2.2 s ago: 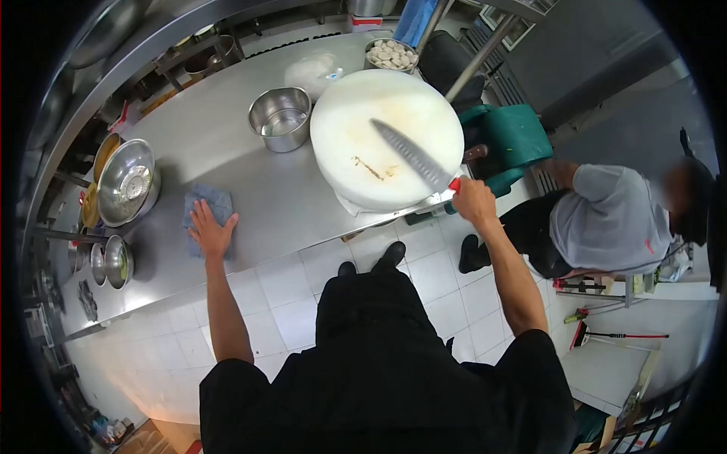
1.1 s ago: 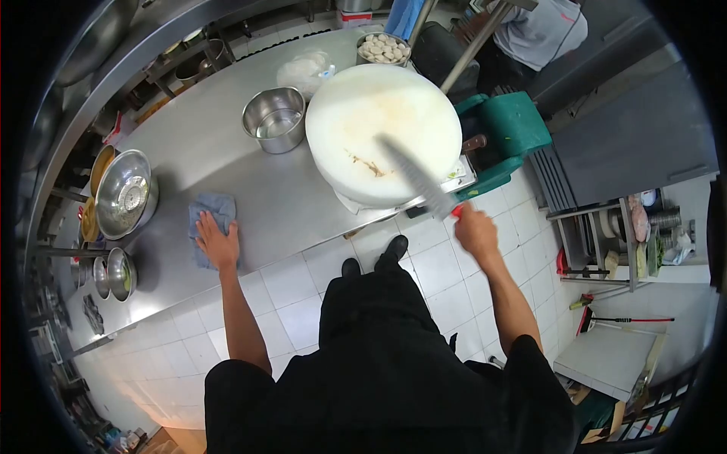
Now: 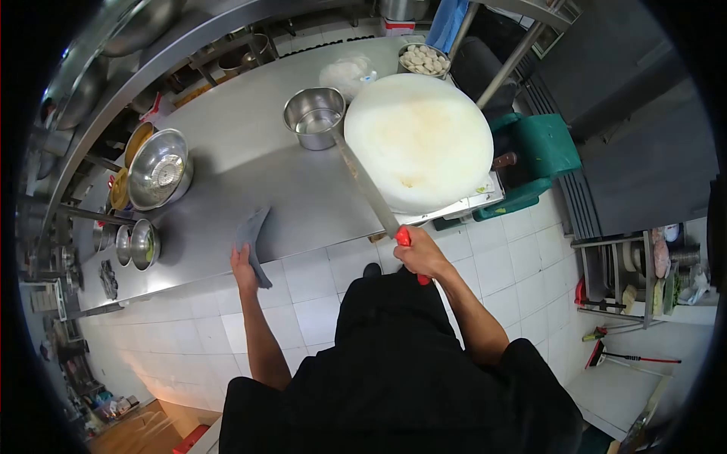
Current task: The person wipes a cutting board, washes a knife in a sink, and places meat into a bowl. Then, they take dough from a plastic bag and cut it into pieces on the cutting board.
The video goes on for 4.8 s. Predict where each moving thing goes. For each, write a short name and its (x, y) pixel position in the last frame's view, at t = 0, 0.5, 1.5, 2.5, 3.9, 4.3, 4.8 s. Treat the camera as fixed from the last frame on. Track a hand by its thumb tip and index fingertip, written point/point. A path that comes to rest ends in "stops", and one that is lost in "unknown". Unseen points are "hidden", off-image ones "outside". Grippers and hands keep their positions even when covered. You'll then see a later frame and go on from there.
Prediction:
red-handled chef's knife: (378, 202) (512, 185) (575, 181) (560, 320) outside outside outside
blue-grey cloth: (252, 242) (367, 134) (475, 150) (334, 172) hidden hidden hidden
left hand: (242, 243)/(240, 234) (384, 148)/(378, 131) (490, 164)/(480, 162) (354, 179)/(332, 169) outside outside outside
right hand: (397, 251)/(399, 247) (518, 234)/(518, 227) (584, 219)/(584, 215) (548, 366)/(551, 360) outside outside outside

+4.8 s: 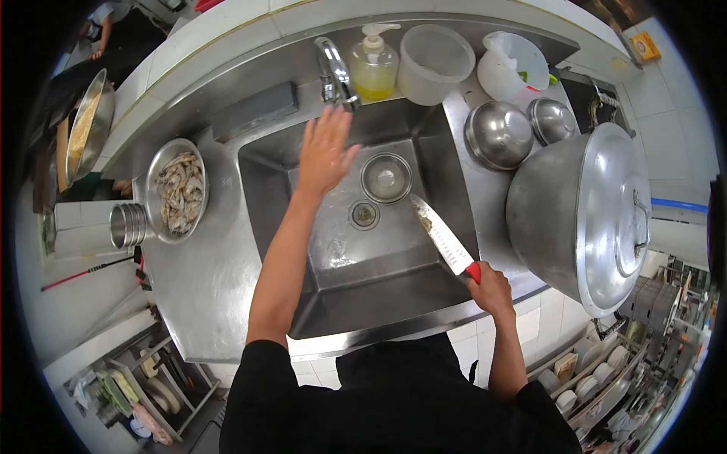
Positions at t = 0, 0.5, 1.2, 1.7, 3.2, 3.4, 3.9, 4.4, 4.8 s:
red-handled chef's knife: (448, 243) (390, 199) (377, 181) (378, 164) (349, 171) (340, 176) (349, 177) (352, 170) (362, 166)
left hand: (359, 149)/(346, 112) (305, 162)/(292, 146) (375, 261)/(376, 252) (406, 188)/(411, 151) (358, 167)/(359, 161) (356, 169)/(356, 163) (363, 169)/(362, 168) (367, 162)/(367, 159) (374, 165)/(372, 168)
right hand: (471, 281)/(479, 269) (421, 230)/(422, 220) (350, 142)/(350, 140) (426, 185)/(427, 174) (361, 159)/(359, 152) (371, 163)/(372, 152) (382, 164)/(382, 157) (385, 151)/(385, 147) (377, 165)/(380, 151)

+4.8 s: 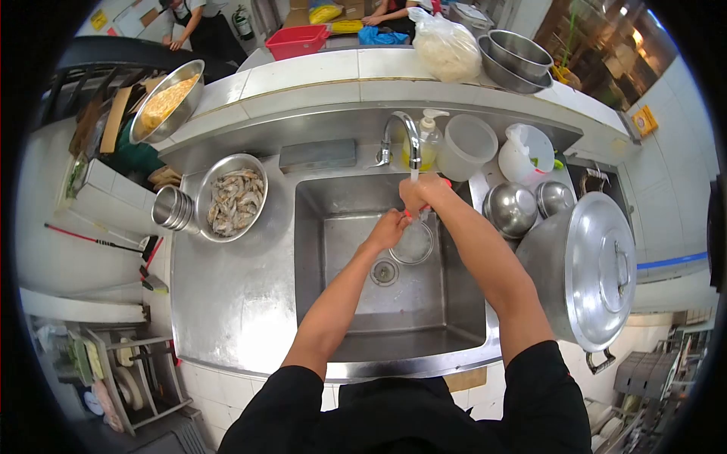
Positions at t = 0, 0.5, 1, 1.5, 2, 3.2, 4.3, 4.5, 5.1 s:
red-handled chef's knife: (403, 218) (397, 218) (398, 214) (399, 220) (398, 218) (383, 213) (427, 218) (436, 223) (421, 223)
left hand: (411, 220)/(409, 223) (399, 221)/(397, 221) (405, 213)/(404, 214) (407, 221)/(405, 215) (404, 220)/(404, 211) (390, 214)/(390, 211) (421, 233)/(435, 207) (398, 225)/(411, 202) (433, 208)/(423, 216)
right hand: (417, 217)/(420, 207) (402, 220)/(407, 207) (412, 209)/(411, 203) (416, 215)/(418, 204) (416, 215)/(417, 203) (401, 214)/(409, 208) (456, 240)/(460, 227) (464, 250)/(469, 243) (438, 230)/(441, 222)

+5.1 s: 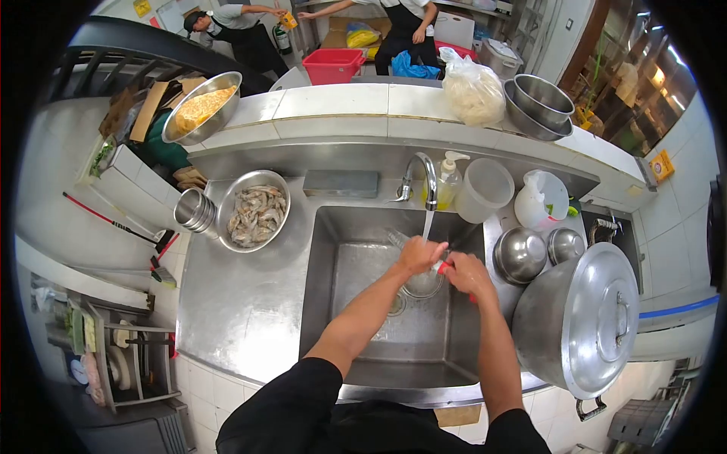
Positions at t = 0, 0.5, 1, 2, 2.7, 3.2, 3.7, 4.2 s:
red-handled chef's knife: (432, 261) (401, 244) (401, 241) (448, 272) (485, 314) (489, 300) (468, 320) (421, 333)
left hand: (445, 247)/(435, 253) (404, 226)/(406, 238) (403, 225)/(406, 234) (432, 240)/(418, 247) (434, 233)/(432, 237) (418, 224)/(408, 198) (348, 341)/(348, 341) (357, 433)/(351, 426)
right hand: (447, 269)/(451, 261) (415, 241)/(414, 237) (412, 241)/(413, 240) (480, 297)/(482, 299) (472, 344)/(479, 343) (474, 345)/(487, 341) (452, 365)/(452, 364) (425, 372)/(428, 369)

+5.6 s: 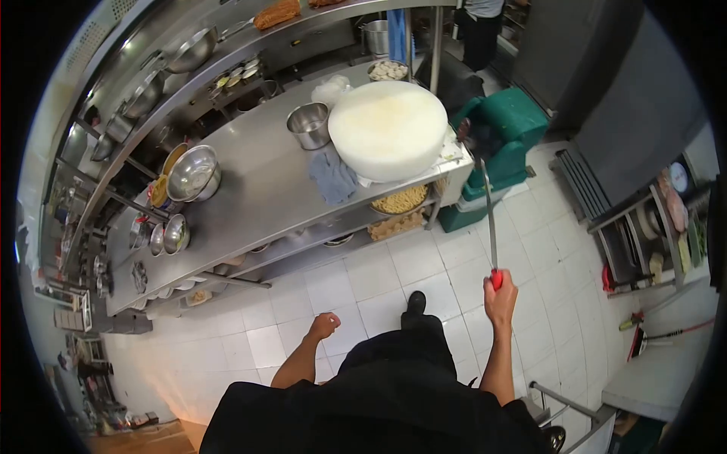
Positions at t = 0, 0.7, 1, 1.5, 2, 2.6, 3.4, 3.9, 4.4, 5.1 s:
red-handled chef's knife: (492, 229) (406, 126) (393, 111) (393, 101) (395, 95) (399, 105) (410, 89) (401, 92) (357, 95) (341, 98)
blue-grey cloth: (333, 177) (333, 177) (333, 177) (333, 177) (328, 153) (244, 158) stops
small straight-sided steel pot: (309, 125) (309, 125) (308, 126) (290, 156) (312, 127) stops
clear plastic bag of dough: (332, 90) (332, 90) (332, 90) (332, 90) (332, 90) (332, 90) (337, 85) (328, 99) (323, 98) (319, 100)
left hand: (340, 323)/(338, 323) (307, 146)/(298, 134) (310, 148)/(300, 144) (303, 181)/(291, 181) (349, 169)/(335, 154) (259, 164)/(246, 155) (340, 94)/(350, 88) (319, 81)/(321, 78) (318, 82)/(317, 80) (314, 76)/(311, 76)
right hand: (489, 279)/(494, 275) (410, 159)/(405, 157) (401, 138)/(397, 136) (412, 121)/(406, 121) (418, 115)/(412, 113) (412, 132)/(408, 130) (426, 111)/(421, 111) (413, 111)/(411, 111) (366, 105)/(366, 110) (347, 109)/(351, 114)

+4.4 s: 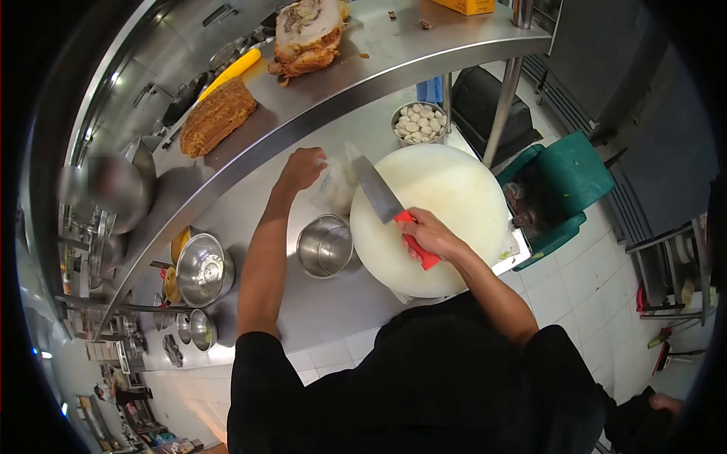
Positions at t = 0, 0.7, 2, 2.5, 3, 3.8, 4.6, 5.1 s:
red-handled chef's knife: (385, 204) (363, 210) (345, 184) (420, 172) (460, 200) (481, 202) (480, 206) (474, 217)
clear plastic bag of dough: (336, 182) (332, 183) (334, 182) (323, 189) (328, 189) (331, 190) (317, 192) (321, 194)
left hand: (325, 165)/(323, 160) (318, 153)/(313, 153) (320, 150)/(322, 147) (280, 212)/(281, 208) (347, 173)/(354, 155) (325, 172)/(323, 163) (302, 158)/(300, 142) (335, 191)/(310, 170)
right hand: (401, 224)/(400, 227) (375, 233)/(380, 237) (344, 187)/(347, 192) (429, 193)/(431, 197) (477, 237)/(478, 236) (497, 242)/(496, 236) (494, 241)/(492, 238) (486, 255)/(485, 249)

